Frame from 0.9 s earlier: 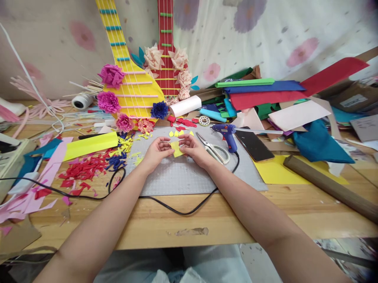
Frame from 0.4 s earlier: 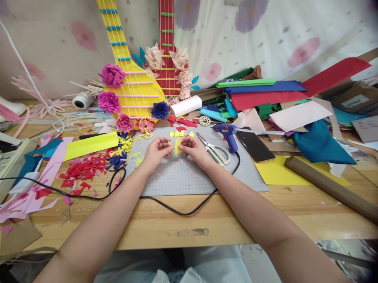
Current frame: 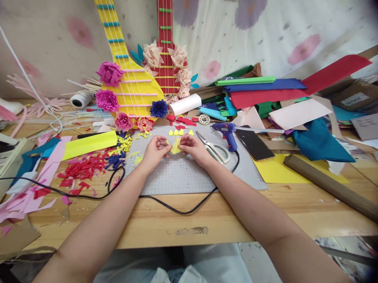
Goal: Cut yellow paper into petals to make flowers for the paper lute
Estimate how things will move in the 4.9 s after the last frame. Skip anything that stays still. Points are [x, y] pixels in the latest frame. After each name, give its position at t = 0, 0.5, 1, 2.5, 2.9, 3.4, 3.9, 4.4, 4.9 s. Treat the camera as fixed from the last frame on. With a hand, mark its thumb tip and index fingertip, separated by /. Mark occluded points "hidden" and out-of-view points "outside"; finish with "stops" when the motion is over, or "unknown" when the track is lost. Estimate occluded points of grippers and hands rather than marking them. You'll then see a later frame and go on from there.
left hand: [173, 146]/[166, 140] [171, 147]/[165, 139] [181, 147]/[178, 148] [172, 139]/[169, 143] [174, 141]/[170, 145] [176, 145]/[171, 146] [170, 141]/[166, 143] [170, 140]/[166, 142] [166, 137]/[161, 140]
right hand: [178, 147]/[180, 141] [179, 143]/[182, 143] [180, 139]/[183, 140] [173, 152]/[177, 143] [171, 153]/[176, 145] [170, 153]/[175, 145] [174, 158]/[177, 149] [172, 155]/[176, 147] [174, 149]/[179, 138]

